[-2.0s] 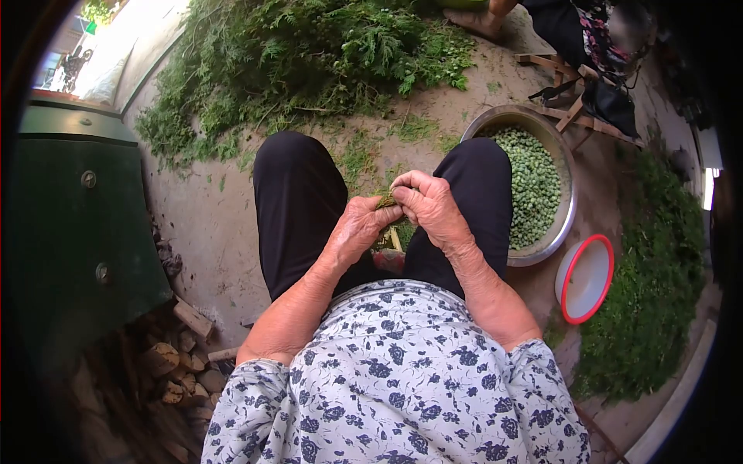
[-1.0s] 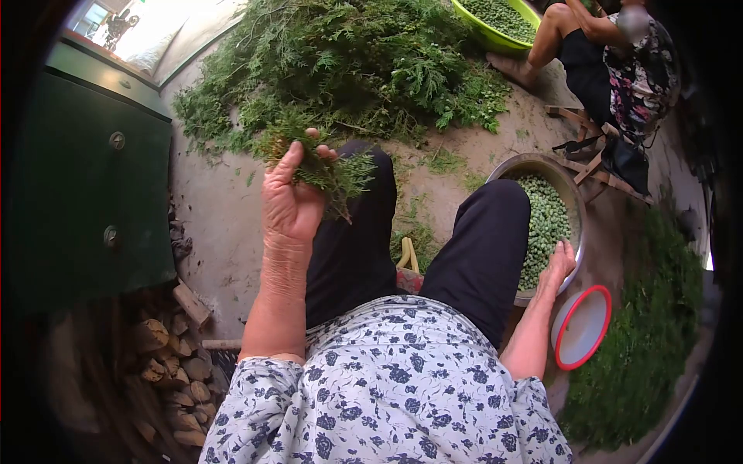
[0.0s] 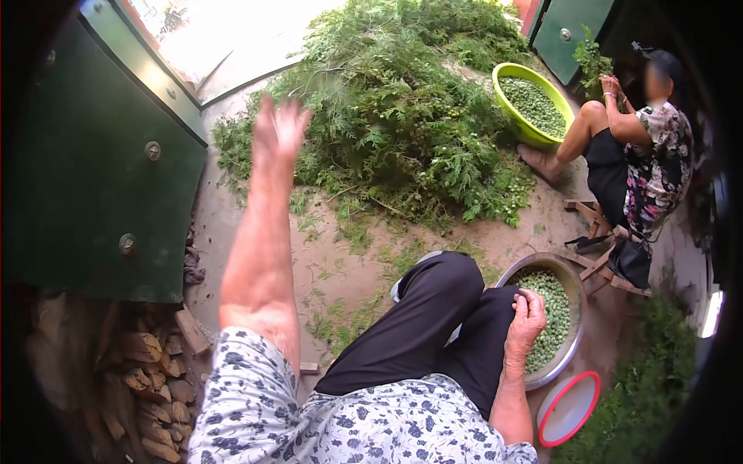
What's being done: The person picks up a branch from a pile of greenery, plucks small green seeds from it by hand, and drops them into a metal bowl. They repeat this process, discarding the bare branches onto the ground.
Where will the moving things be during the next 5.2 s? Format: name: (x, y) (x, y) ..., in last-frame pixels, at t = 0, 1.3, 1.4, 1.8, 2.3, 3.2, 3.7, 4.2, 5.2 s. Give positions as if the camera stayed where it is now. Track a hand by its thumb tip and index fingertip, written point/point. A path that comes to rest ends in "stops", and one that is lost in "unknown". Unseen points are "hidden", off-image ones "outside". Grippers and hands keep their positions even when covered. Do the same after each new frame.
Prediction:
cypress branch with green seed cones: hidden (388, 162) (389, 169) (380, 249) (394, 222) (511, 288) (468, 303) stops
left hand: (277, 121)/(280, 121) (385, 169)/(382, 169) (389, 179)/(388, 183) (372, 257)/(368, 260) (370, 229)/(372, 226) (470, 304)/(469, 300) (470, 291)/(465, 265) (472, 306)/(468, 277) (470, 303)/(462, 273)
right hand: (522, 298)/(521, 293) (516, 289)/(517, 282) (513, 286)/(514, 280) (508, 285)/(509, 278) (507, 283)/(507, 277) (515, 301)/(514, 293) (447, 333)/(455, 315) (459, 333)/(448, 325) (480, 304)/(477, 299)

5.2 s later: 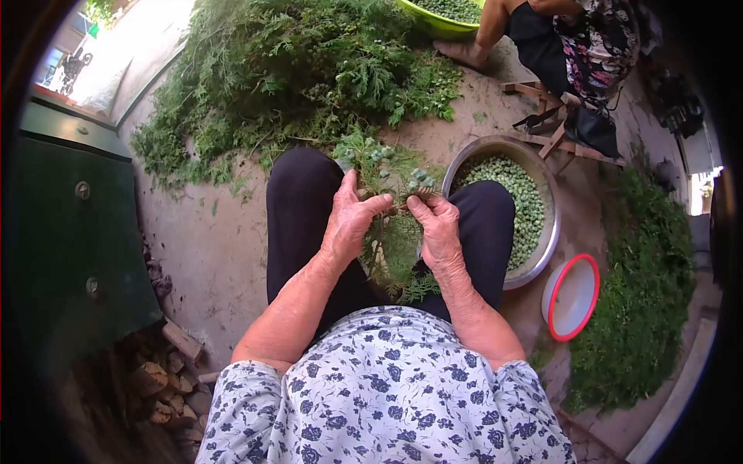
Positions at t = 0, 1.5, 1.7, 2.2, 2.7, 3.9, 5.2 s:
cypress branch with green seed cones: (395, 209) (406, 240) (408, 241) (410, 243) (413, 247) (441, 243) (385, 202)
left hand: (395, 200)/(379, 171) (401, 209)/(395, 201) (401, 212)/(396, 204) (385, 200)/(388, 185) (397, 197)/(397, 204) (369, 176)/(372, 188) (392, 197)/(388, 204)
right hand: (410, 198)/(406, 194) (410, 211)/(412, 213) (409, 212)/(409, 214) (406, 208)/(397, 212) (408, 213)/(401, 218) (437, 198)/(427, 209) (389, 195)/(393, 185)

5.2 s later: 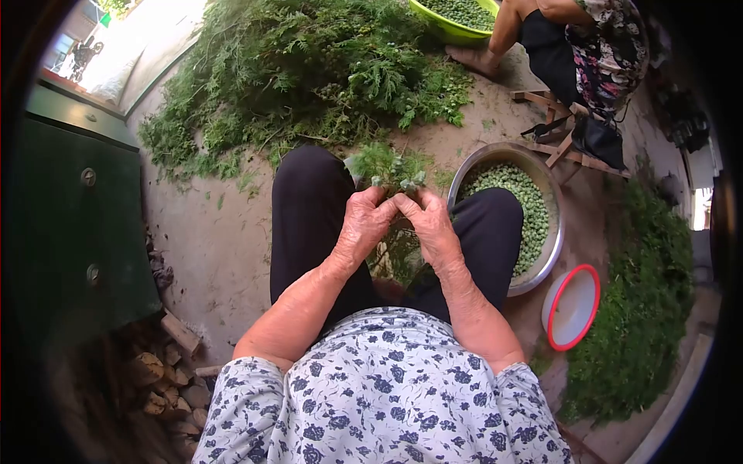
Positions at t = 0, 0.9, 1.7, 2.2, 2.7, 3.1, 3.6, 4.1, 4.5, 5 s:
cypress branch with green seed cones: (395, 203) (399, 218) (412, 224) (412, 226) (408, 224) (413, 228) (423, 237) (418, 241) (414, 244) (421, 254)
left hand: (402, 198)/(398, 205) (389, 183)/(386, 183) (364, 158)/(370, 162) (391, 186)/(397, 186) (370, 175)/(378, 180) (363, 166)/(364, 163) (372, 170)/(373, 171) (380, 172)/(379, 178) (388, 183)/(387, 183) (398, 207)/(398, 202)
right hand: (400, 196)/(403, 187) (404, 204)/(413, 191) (414, 213)/(411, 203) (413, 220)/(411, 208) (401, 214)/(407, 213) (415, 219)/(427, 222) (415, 220)/(424, 217) (409, 225)/(413, 222) (405, 232)/(411, 228) (406, 239)/(411, 235)

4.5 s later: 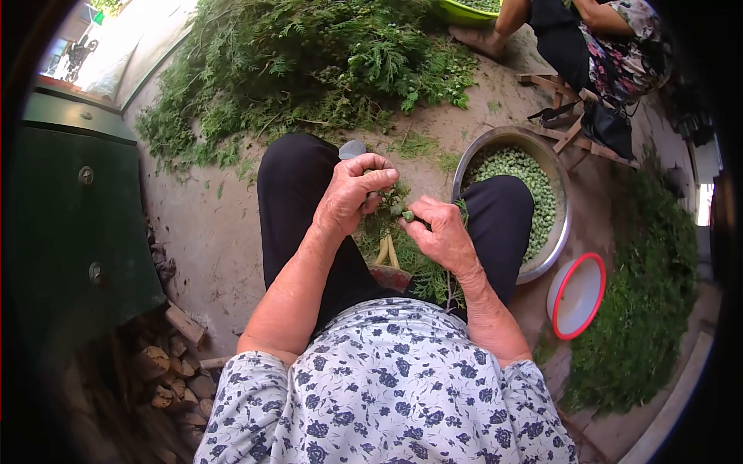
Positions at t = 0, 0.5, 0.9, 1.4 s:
cypress branch with green seed cones: (418, 235) (425, 246) (434, 249) (429, 244)
left hand: (390, 171)/(390, 170) (402, 196)/(401, 190) (404, 203)/(399, 195) (387, 188)/(387, 188)

